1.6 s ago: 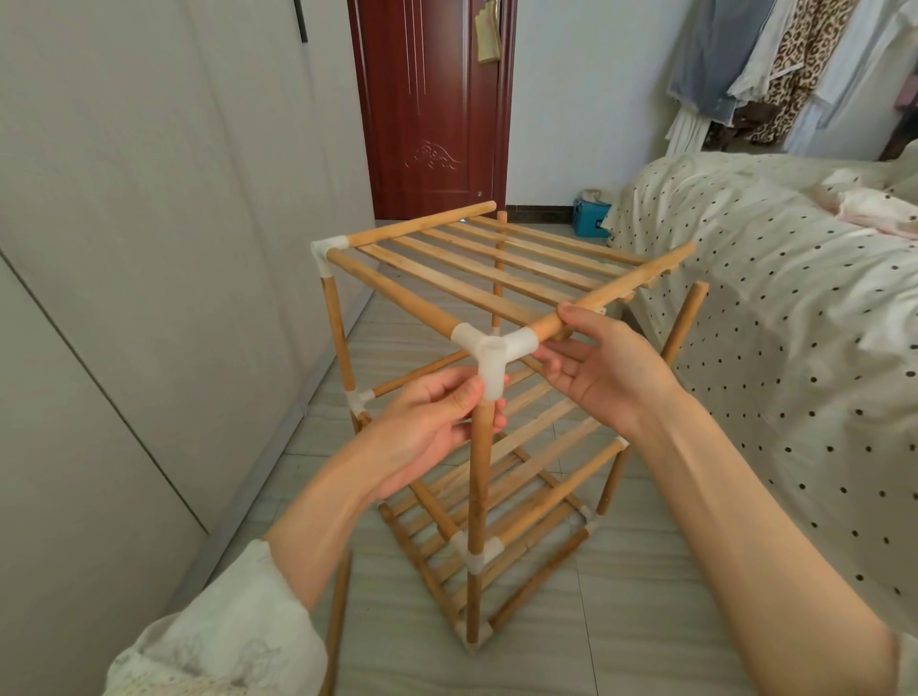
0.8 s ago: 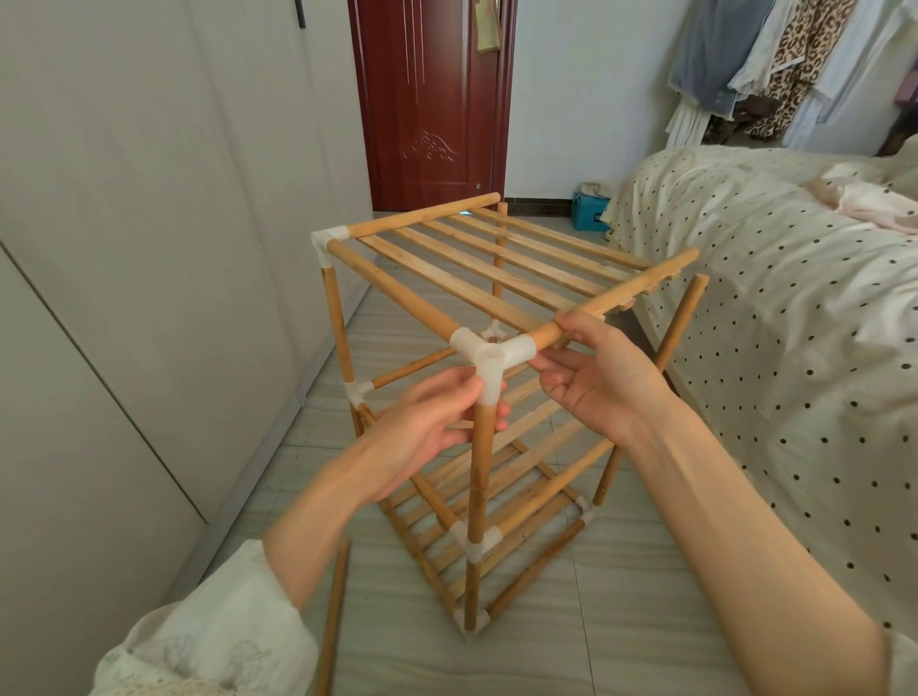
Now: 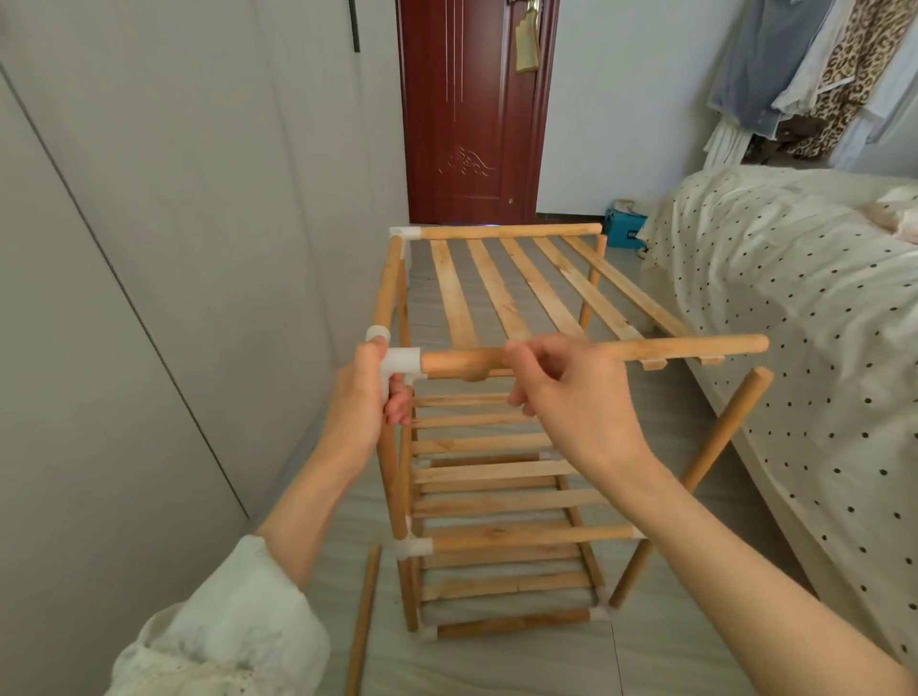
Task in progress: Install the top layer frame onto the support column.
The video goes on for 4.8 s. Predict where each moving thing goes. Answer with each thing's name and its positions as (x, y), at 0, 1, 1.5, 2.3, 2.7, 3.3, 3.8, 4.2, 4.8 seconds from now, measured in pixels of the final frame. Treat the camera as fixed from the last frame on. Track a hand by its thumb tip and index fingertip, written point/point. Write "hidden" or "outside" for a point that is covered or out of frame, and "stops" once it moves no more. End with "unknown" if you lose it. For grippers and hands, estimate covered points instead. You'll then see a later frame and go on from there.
wooden slatted rack: (509, 423) (515, 436) (520, 427) (521, 426) (522, 417) (509, 448) stops
round wooden rod: (363, 623) (363, 623) (363, 623) (363, 623) (363, 623) (363, 623) (350, 638) (344, 620) (405, 513)
white three-way plastic connector: hidden (271, 558) (271, 558) (271, 558) (271, 558) (271, 558) (271, 558) (284, 565) (297, 517)
left hand: (376, 338)/(398, 381) (393, 320)/(391, 326) (385, 330)/(414, 324) (385, 299)/(425, 286) (381, 295)/(396, 274) (339, 406)/(351, 402) (253, 615)/(258, 581) (273, 575)/(281, 557) (300, 530)/(299, 504)
right hand: (506, 338)/(498, 364) (430, 365)/(466, 361) (500, 368)/(518, 351) (491, 361)/(498, 362) (471, 337)/(475, 327) (425, 499)/(411, 473) (351, 609)/(363, 615) (337, 604)/(346, 601) (405, 527)/(415, 535)

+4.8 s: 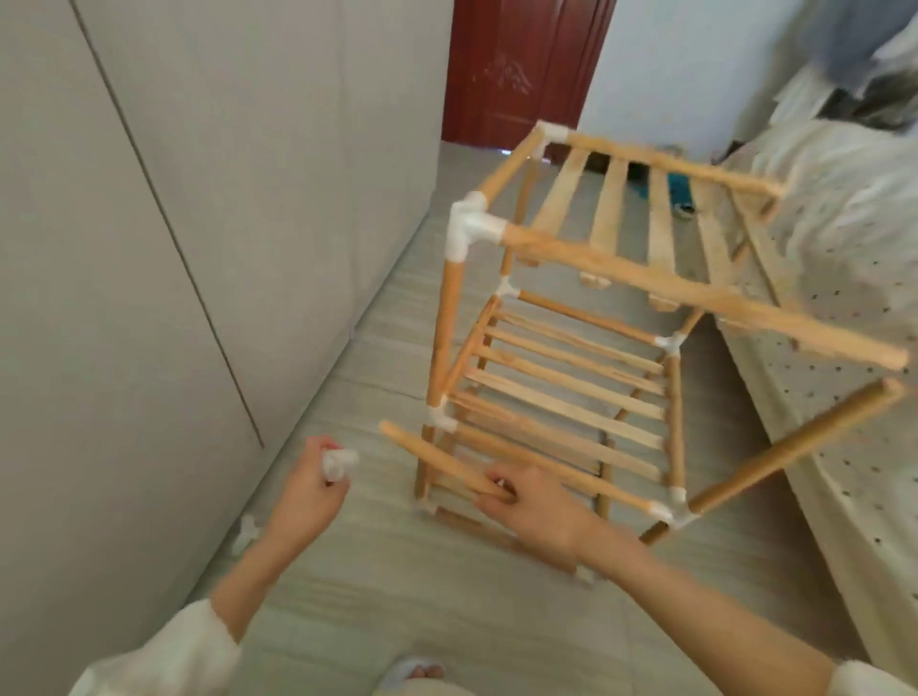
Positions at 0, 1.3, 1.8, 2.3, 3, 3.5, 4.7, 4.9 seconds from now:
wooden slatted rack: (595, 359) (593, 365) (587, 371) (581, 371) (579, 370) (567, 371) (569, 378) (572, 381)
round wooden rod: (480, 482) outside outside outside outside outside outside outside
white three-way plastic connector: (339, 464) (593, 247) (732, 351) (751, 376) (755, 376) (712, 359) (717, 367) (707, 378)
left hand: (339, 476)/(337, 448) (641, 264)/(604, 250) (694, 344)/(779, 237) (703, 363)/(812, 225) (632, 363)/(677, 340) (605, 342)/(635, 314) (629, 355)/(657, 319) (651, 356)/(669, 327)
right hand: (469, 492)/(482, 504) (710, 439)/(664, 414) (786, 329)/(706, 331) (749, 398)/(742, 299) (729, 407)/(747, 351) (699, 385)/(709, 344) (722, 386)/(700, 381) (704, 380)/(720, 331)

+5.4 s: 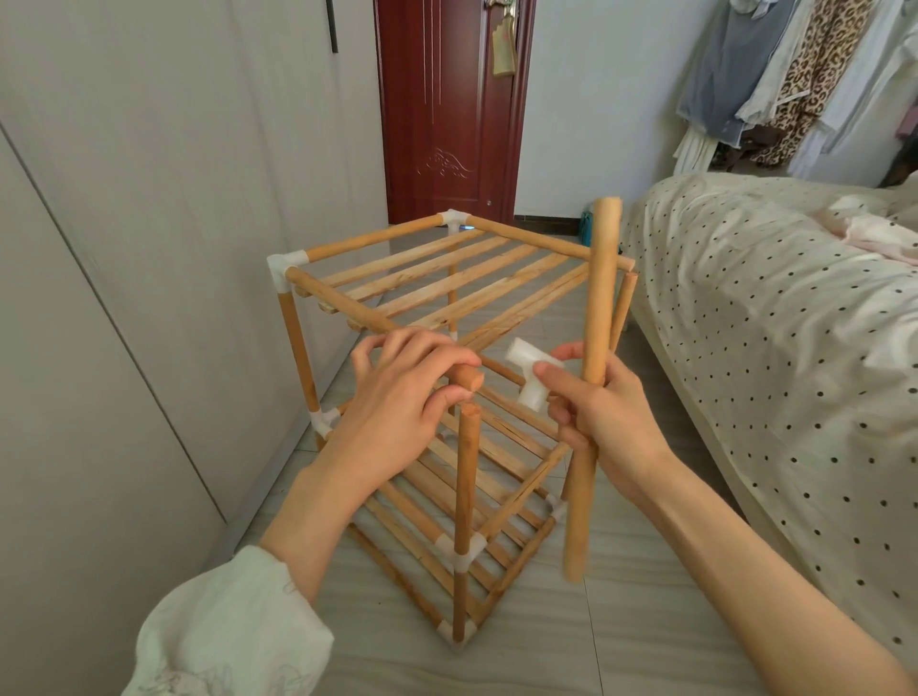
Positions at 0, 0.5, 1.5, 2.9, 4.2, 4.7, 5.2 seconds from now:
wooden slatted rack: (456, 409) (455, 413) (450, 410) (486, 388) (515, 406) (521, 405) (522, 402)
round wooden rod: (591, 395) (566, 414) (554, 407) (684, 385) (698, 470) (664, 466) (644, 466)
white three-way plastic connector: (534, 369) (518, 368) (501, 394) (641, 358) (656, 370) (647, 372) (648, 375)
left hand: (465, 381)/(480, 360) (466, 384)/(484, 357) (444, 374)/(454, 340) (554, 333)/(553, 330) (624, 333)/(644, 309) (686, 358)/(673, 370) (684, 355)/(674, 370)
right hand: (531, 366)/(545, 355) (499, 389)/(525, 357) (498, 380)/(515, 363) (649, 345)/(637, 368) (655, 417)/(637, 413) (631, 421)/(614, 426) (608, 416)/(598, 419)

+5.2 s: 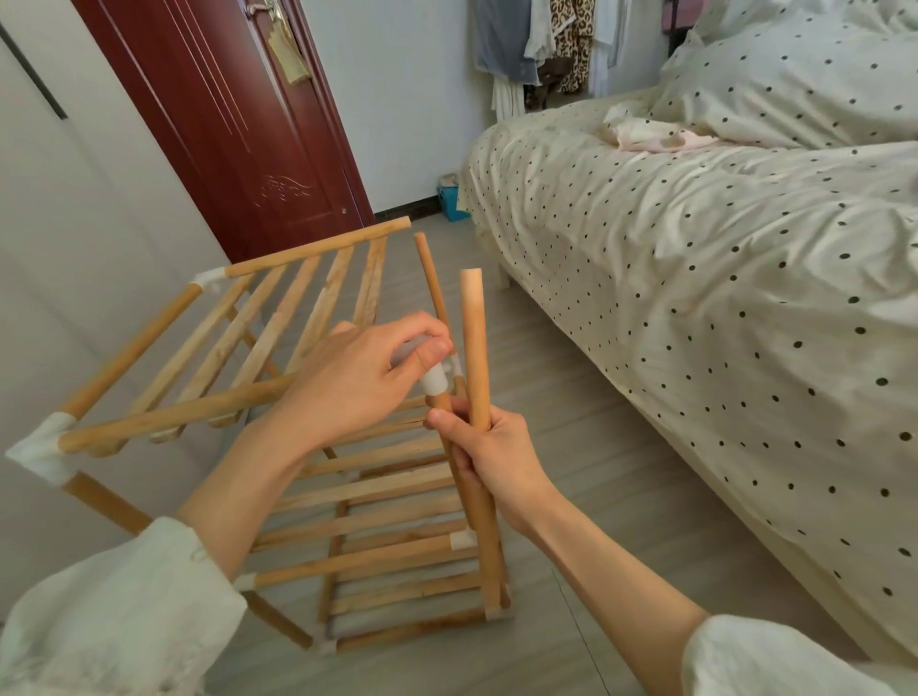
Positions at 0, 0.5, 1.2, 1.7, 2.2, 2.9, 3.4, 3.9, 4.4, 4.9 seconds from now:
wooden slatted rack: (323, 445) (332, 446) (369, 430) (367, 436) (362, 440) (366, 444) (369, 440) (370, 440) (380, 435) (365, 451)
round wooden rod: (482, 445) (501, 460) (525, 436) (475, 410) (401, 384) (407, 354) (403, 381) (373, 394) (349, 360) (349, 360)
white three-way plastic connector: (429, 366) (451, 391) (283, 462) (127, 484) (36, 518) (11, 528) (17, 521) (40, 517) (34, 508) (24, 510)
left hand: (451, 334)/(454, 350) (443, 328)/(447, 297) (341, 406)/(330, 418) (192, 482)/(179, 482) (125, 504)/(121, 507) outside/(51, 405) (6, 416)/(51, 383) (61, 424)/(73, 386) (5, 488)/(50, 454) outside
right hand: (429, 413)/(427, 418) (450, 424)/(436, 423) (448, 394)/(442, 420) (335, 448)/(332, 426) (180, 464)/(215, 445) (162, 460)/(208, 429) (120, 485)/(179, 462) (111, 484)/(166, 476) (60, 574)/(39, 547) outside

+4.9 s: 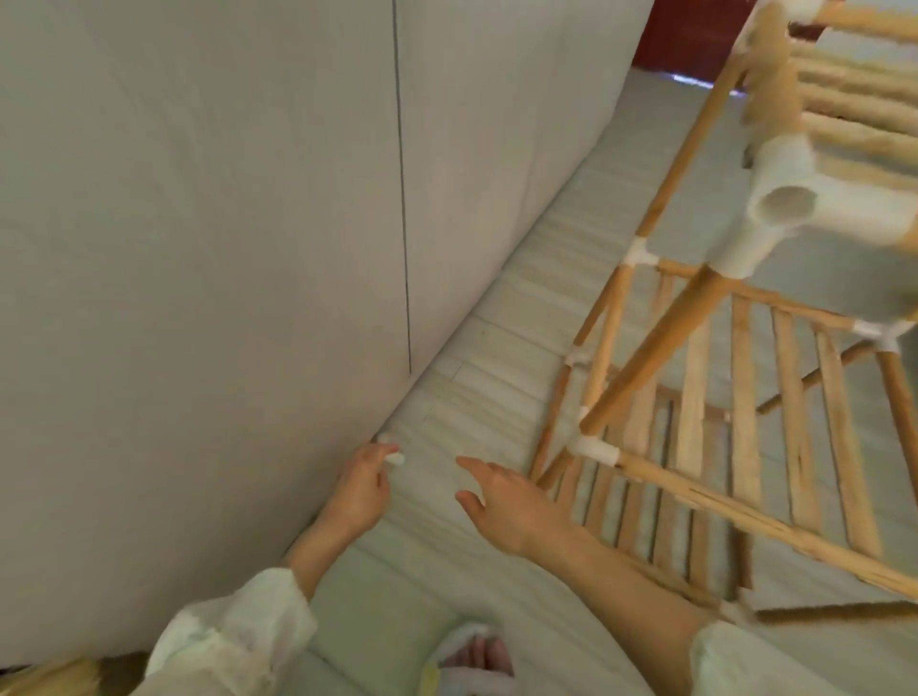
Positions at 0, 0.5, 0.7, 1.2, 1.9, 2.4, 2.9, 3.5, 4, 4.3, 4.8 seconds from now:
wooden slatted rack: (746, 373) (746, 373) (746, 373) (746, 373) (731, 326) (710, 332) (711, 341) stops
round wooden rod: (912, 234) (912, 234) (912, 234) (912, 234) (779, 277) (751, 275) (746, 277) (759, 276) (756, 280) (753, 277) (765, 274)
white three-way plastic connector: (390, 453) (410, 477) (445, 452) outside outside outside outside outside outside outside outside
left hand: (374, 476)/(388, 455) (399, 485)/(411, 468) (446, 461)/(454, 437) outside outside outside outside outside outside outside outside
right hand: (455, 482)/(452, 444) (480, 470)/(469, 480) (501, 472)/(490, 484) outside outside outside outside outside outside outside outside

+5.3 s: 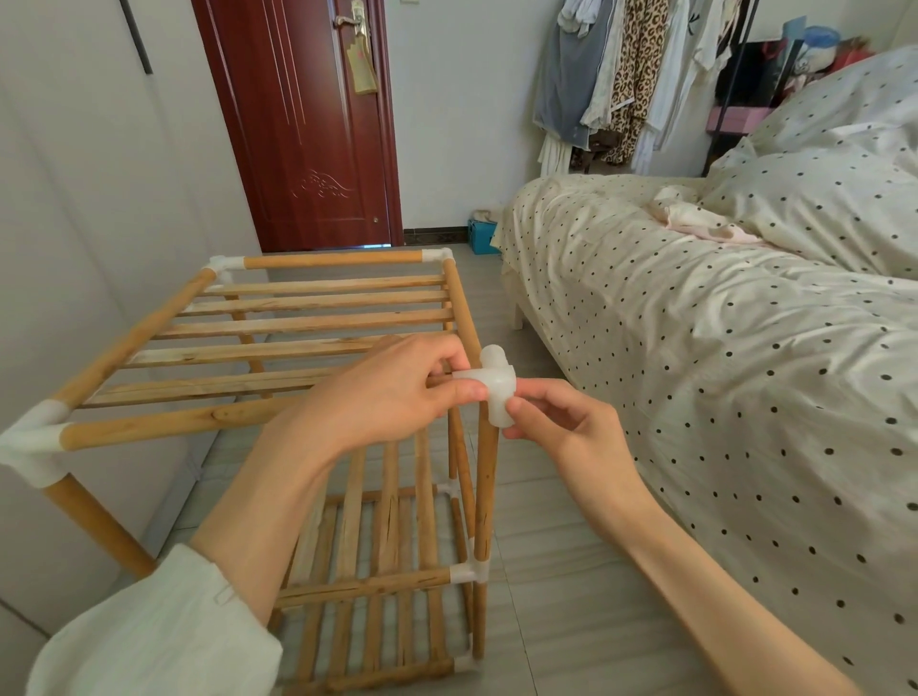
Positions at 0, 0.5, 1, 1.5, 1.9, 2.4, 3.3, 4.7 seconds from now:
wooden slatted rack: (323, 452) (307, 471) (241, 493) (240, 508) (263, 522) (237, 522) (237, 523) (244, 527)
round wooden rod: (262, 410) (206, 421) (23, 417) outside (2, 378) outside outside outside
white three-way plastic connector: (493, 383) (433, 416) (245, 452) (140, 474) (18, 476) outside outside outside
left hand: (493, 384)/(479, 385) (425, 397)/(399, 425) (249, 431)/(225, 445) (175, 495)/(144, 443) (77, 498)/(14, 423) outside/(48, 448) outside/(34, 495) outside/(30, 423)
right hand: (508, 400)/(496, 388) (451, 448)/(418, 428) (321, 442)/(297, 382) (216, 467)/(241, 430) (114, 500)/(131, 442) (144, 481)/(157, 444) (137, 473)/(141, 439) (150, 466)/(147, 429)

